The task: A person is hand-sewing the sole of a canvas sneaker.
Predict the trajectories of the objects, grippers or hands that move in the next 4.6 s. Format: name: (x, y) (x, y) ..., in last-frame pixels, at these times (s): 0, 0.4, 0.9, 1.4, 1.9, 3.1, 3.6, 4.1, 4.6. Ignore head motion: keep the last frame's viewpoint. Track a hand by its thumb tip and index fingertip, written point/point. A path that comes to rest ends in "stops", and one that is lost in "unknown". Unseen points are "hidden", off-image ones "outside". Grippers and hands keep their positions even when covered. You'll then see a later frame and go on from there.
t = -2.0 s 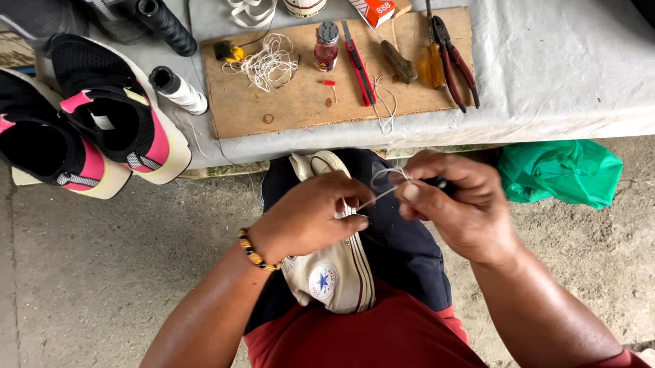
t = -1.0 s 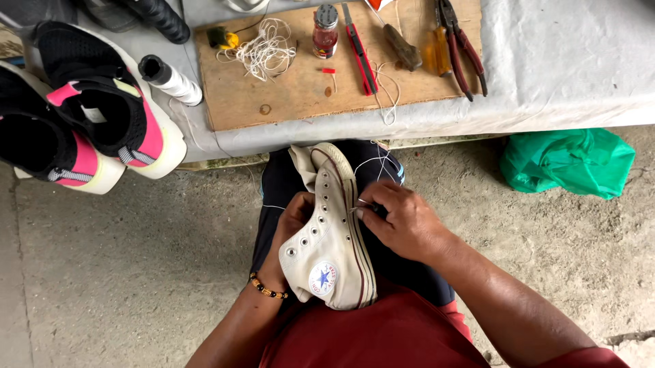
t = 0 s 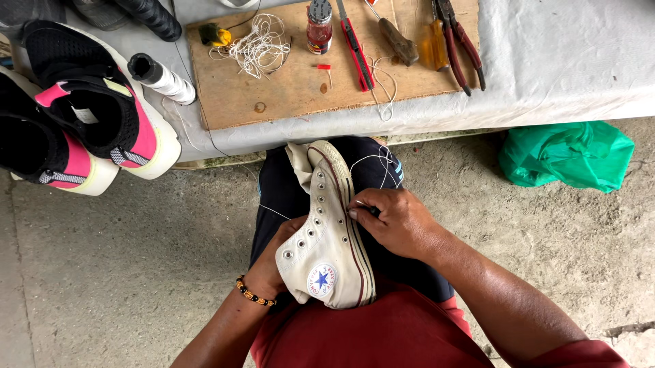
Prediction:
dark-handled stitching awl: (370, 210) (398, 198) (382, 230) (378, 222) (376, 222) (365, 212) (364, 212) (381, 207) (395, 208)
white stitching thread: (380, 164) (380, 169) (387, 168) (387, 168) (387, 168) (387, 168) (386, 163) (383, 168) (375, 189)
left hand: (333, 230)/(327, 238) (346, 212)/(339, 218) (346, 229)/(339, 226) (345, 232)/(337, 222) (329, 247)/(334, 227) (329, 235)/(323, 234) (309, 217)/(314, 209) (337, 231)/(333, 218) (322, 226)/(311, 235)
right hand: (355, 209)/(349, 204) (386, 205)/(376, 192) (370, 230)/(357, 215) (369, 226)/(354, 211) (369, 224)/(352, 212) (360, 220)/(353, 213) (359, 216)/(362, 211) (354, 215)/(385, 206) (399, 197)/(384, 209)

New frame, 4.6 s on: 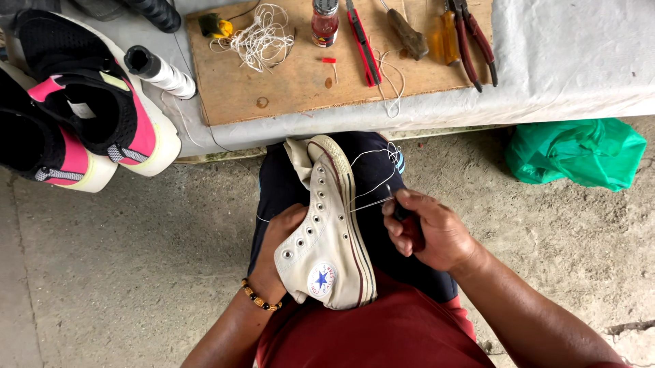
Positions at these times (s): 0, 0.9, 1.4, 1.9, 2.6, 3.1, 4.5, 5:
dark-handled stitching awl: (398, 209) (377, 212) (380, 213) (448, 220) (390, 197) (436, 171) (373, 212) (374, 214)
white stitching thread: (379, 189) (385, 179) (384, 181) (394, 208) (374, 125) (375, 191) (395, 185) (395, 185)
left hand: (323, 225)/(312, 234) (293, 213)/(288, 196) (284, 197)/(288, 184) (366, 213)/(362, 216) (373, 132)/(371, 133) (323, 153)/(330, 134) (342, 222)/(336, 209) (339, 233)/(336, 223)
right hand: (403, 197)/(387, 209) (368, 212)/(359, 206) (373, 212)/(366, 207) (464, 222)/(434, 224) (363, 201)/(359, 185) (412, 180)/(408, 170) (355, 212)/(350, 201) (356, 211)/(349, 201)

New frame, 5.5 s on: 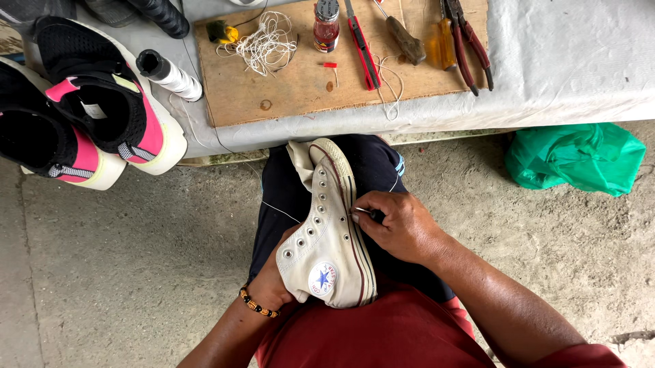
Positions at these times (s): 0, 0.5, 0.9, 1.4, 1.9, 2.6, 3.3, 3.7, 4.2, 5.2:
dark-handled stitching awl: (374, 215) (384, 221) (381, 223) (371, 223) (359, 221) (366, 215) (366, 216) (366, 215) (364, 217) (383, 227)
white stitching thread: (394, 184) (381, 184) (381, 184) (381, 184) (381, 184) (388, 181) (382, 185) (383, 184) (381, 186) (375, 193)
left hand: (322, 248)/(329, 230) (323, 244)/(341, 214) (307, 272)/(341, 223) (333, 253)/(332, 235) (336, 235)/(325, 234) (278, 222)/(280, 223) (311, 237)/(309, 236) (307, 248)/(308, 238) (332, 225)/(336, 218) (322, 223)/(324, 213)
right hand: (358, 212)/(350, 207) (377, 230)/(362, 212) (373, 227)/(356, 212) (369, 222)/(353, 219) (359, 221)/(355, 222) (362, 220)/(359, 211) (359, 219)/(360, 213) (361, 221)/(367, 215) (357, 221)/(361, 217) (376, 216)/(365, 224)

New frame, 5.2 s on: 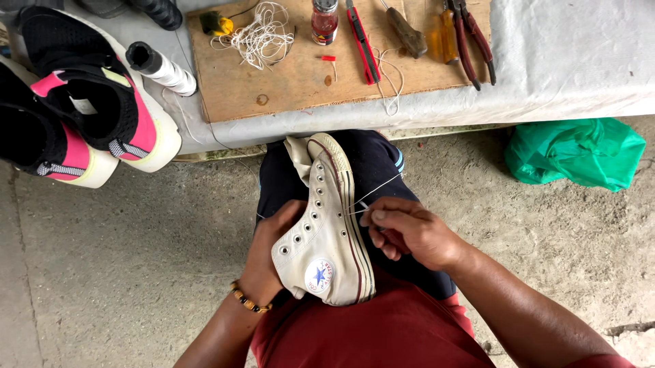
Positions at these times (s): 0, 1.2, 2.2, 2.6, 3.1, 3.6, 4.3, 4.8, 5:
white canvas high-top sneaker: (327, 227) (309, 268) (309, 268) (309, 268) (321, 235) stops
dark-handled stitching awl: (383, 225) (409, 221) (380, 203) (464, 170) (432, 180) (373, 210) (373, 215) stops
white stitching thread: (376, 191) (376, 195) (421, 157) (377, 176) (381, 190) (395, 185) stops
left hand: (321, 221)/(323, 211) (329, 200)/(335, 179) (395, 147)/(400, 140) (334, 163)/(334, 133) (309, 222)/(303, 206) (327, 219)/(321, 204) (338, 237)/(334, 226) (317, 248)/(320, 226) (319, 250)/(322, 228)
right hand: (376, 214)/(364, 222) (406, 214)/(388, 223) (354, 205)/(353, 205) (428, 174)/(428, 161) (417, 172)/(422, 162) (361, 212)/(355, 204) (355, 214)/(347, 207) stops

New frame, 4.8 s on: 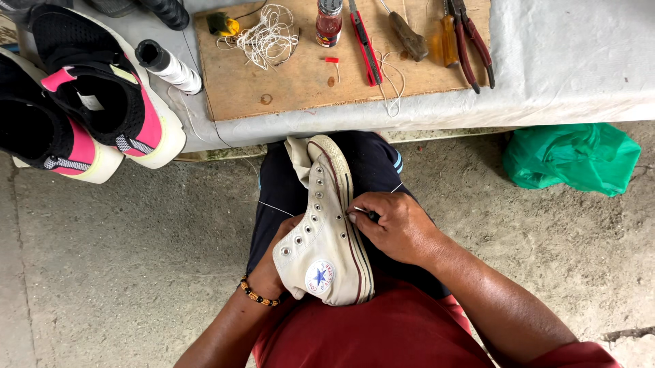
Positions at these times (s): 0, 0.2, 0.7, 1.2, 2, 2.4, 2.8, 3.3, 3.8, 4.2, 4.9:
dark-handled stitching awl: (369, 215) (372, 214) (383, 224) (380, 223) (363, 218) (359, 219) (362, 215) (367, 216) (363, 216) (374, 214) (394, 215)
white stitching thread: (396, 188) (397, 188) (277, 207) (277, 207) (277, 207) (277, 207) (277, 207) (403, 183) (397, 187) (361, 207) (371, 203)
left hand: (318, 245)/(321, 224) (320, 247)/(323, 225) (329, 248)/(330, 226) (330, 248)/(328, 234) (335, 234)/(327, 236) (331, 231)/(322, 232) (335, 231)/(326, 230) (304, 240)/(305, 228) (331, 225)/(331, 220) (333, 231)/(328, 230) (322, 238)/(314, 233)
right hand: (353, 212)/(346, 209) (355, 213)/(348, 209) (377, 233)/(361, 215) (371, 223)/(352, 210) (361, 216)/(351, 222) (356, 218)/(351, 222) (356, 217)/(350, 216) (360, 222)/(360, 216) (354, 218)/(358, 214) (350, 219)/(374, 213) (394, 203)/(383, 213)

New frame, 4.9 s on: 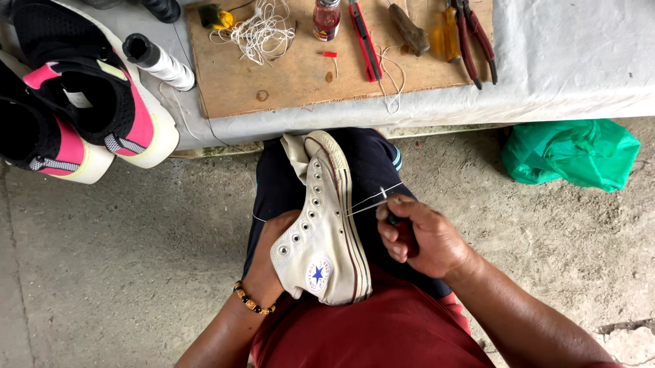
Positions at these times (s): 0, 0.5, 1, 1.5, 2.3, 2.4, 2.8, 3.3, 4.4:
dark-handled stitching awl: (393, 216) (376, 212) (376, 215) (385, 216) (424, 236) (396, 207) (395, 188) (472, 128) (371, 216)
white stitching thread: (369, 202) (362, 205) (356, 215) (374, 197) (393, 190) (379, 170) (363, 168) (378, 179) (391, 181)
left hand: (320, 239)/(312, 233) (275, 206)/(263, 222) (271, 208)/(262, 223) (272, 199)/(268, 197) (374, 139)/(373, 148) (381, 141)/(386, 148) (348, 149)/(350, 117) (291, 202)/(294, 189) (338, 237)/(333, 227)
right hand: (393, 203)/(381, 214) (368, 220)/(360, 206) (363, 220)/(352, 210) (380, 224)/(370, 221) (398, 255)/(399, 256) (372, 216)/(370, 208) (368, 194)/(367, 191) (435, 133)/(451, 123) (353, 218)/(346, 211)

